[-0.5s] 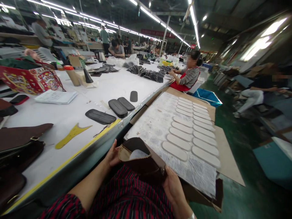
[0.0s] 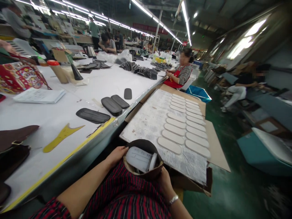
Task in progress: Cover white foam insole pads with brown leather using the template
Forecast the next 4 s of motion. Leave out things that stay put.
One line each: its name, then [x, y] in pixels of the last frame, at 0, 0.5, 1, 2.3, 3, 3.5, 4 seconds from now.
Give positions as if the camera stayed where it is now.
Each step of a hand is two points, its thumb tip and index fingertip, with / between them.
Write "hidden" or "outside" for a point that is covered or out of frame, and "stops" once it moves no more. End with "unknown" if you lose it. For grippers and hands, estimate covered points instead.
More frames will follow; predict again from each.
brown leather open-ended bag shell: [143, 165] [144, 164] [138, 163] [145, 166] stops
white plastic oval template with metal hinge: [141, 160] [140, 160] [137, 159] [145, 163] stops
left hand: [130, 148]/[131, 151] [130, 153]/[133, 154] [129, 153]/[132, 151] [132, 153]/[129, 154] [131, 157]/[127, 159] [130, 151]/[129, 157] [134, 147]/[131, 152]

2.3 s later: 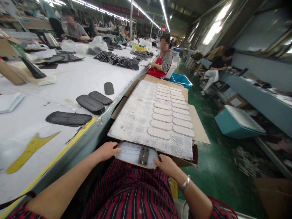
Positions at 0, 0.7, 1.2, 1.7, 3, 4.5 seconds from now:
left hand: [121, 149]/[119, 150] [121, 153]/[118, 155] [119, 148]/[119, 153] [123, 143]/[121, 148] [123, 147]/[120, 154] [120, 153]/[116, 161]
right hand: [155, 159]/[156, 162] [153, 159]/[158, 160] [159, 158]/[157, 160] [158, 153]/[157, 159] [156, 148]/[157, 155] [154, 157]/[155, 168]

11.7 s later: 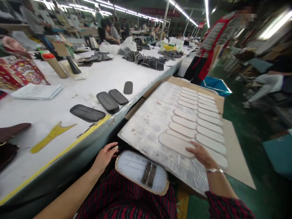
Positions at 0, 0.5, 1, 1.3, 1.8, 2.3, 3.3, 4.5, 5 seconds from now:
brown leather open-ended bag shell: [141, 176] [141, 177] [141, 178] [140, 179] [140, 178] [139, 174] [139, 173] [137, 171] [139, 176]
white oval foam pad: [177, 145] [144, 180] [143, 174] [142, 174] [141, 173] [140, 170] [140, 169] [138, 167] [140, 171]
right hand: [187, 148]/[186, 143] [161, 179]/[155, 172] [155, 176]/[153, 171] [154, 177]/[152, 171] [155, 175]/[153, 170] [156, 171]/[154, 169] [173, 182]/[170, 189] [164, 177]/[167, 183] [163, 179]/[167, 185]

